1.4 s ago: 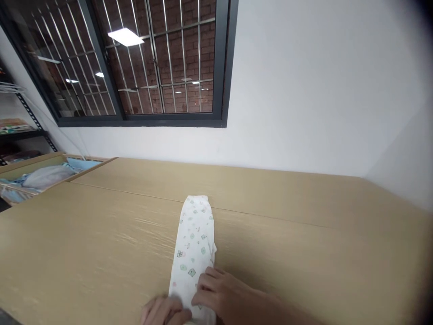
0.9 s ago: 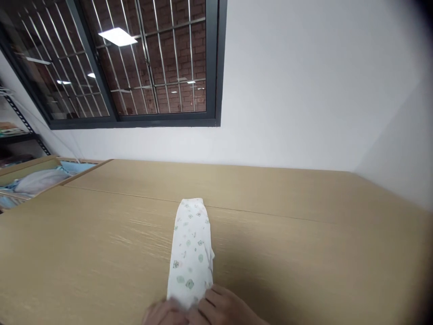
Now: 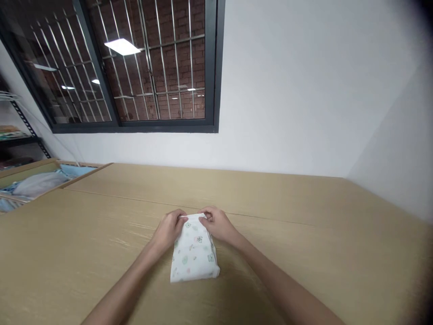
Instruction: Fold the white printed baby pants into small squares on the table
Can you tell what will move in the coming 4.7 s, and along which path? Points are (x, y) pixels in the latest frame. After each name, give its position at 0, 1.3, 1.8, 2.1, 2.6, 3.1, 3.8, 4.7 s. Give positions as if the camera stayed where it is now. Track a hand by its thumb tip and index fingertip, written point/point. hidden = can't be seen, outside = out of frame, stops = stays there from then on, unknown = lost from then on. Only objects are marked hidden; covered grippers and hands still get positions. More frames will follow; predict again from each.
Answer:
white printed baby pants: (194, 249) (195, 246) (195, 246) (195, 246) (196, 248) (195, 236) (194, 228) (194, 227)
right hand: (202, 219)/(198, 216) (174, 289)/(163, 264) (183, 243)/(174, 228) (183, 242)/(175, 226) (195, 243)/(190, 236) (210, 252)/(208, 254) (205, 216)/(207, 219) (193, 232)/(191, 215)

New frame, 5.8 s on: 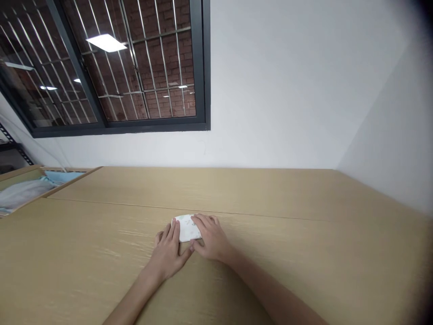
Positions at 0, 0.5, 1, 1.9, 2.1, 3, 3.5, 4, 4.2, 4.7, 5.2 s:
white printed baby pants: (188, 228) (189, 220) (197, 233) (196, 226) (196, 226) (196, 233) (198, 234) stops
left hand: (191, 245)/(178, 223) (176, 230)/(178, 224) (187, 240)/(186, 229) (211, 274)/(211, 257) (212, 275)/(210, 255) (189, 236)/(188, 243) (188, 238)/(183, 247) (190, 239)/(185, 246) (190, 240)/(185, 246) (191, 241)/(188, 232) (192, 239)/(196, 233)
right hand: (194, 241)/(190, 220) (201, 221)/(198, 211) (205, 215)/(207, 209) (180, 251)/(167, 246) (184, 250)/(173, 245) (204, 223)/(201, 209) (204, 222)/(201, 217) (205, 223)/(201, 218) stops

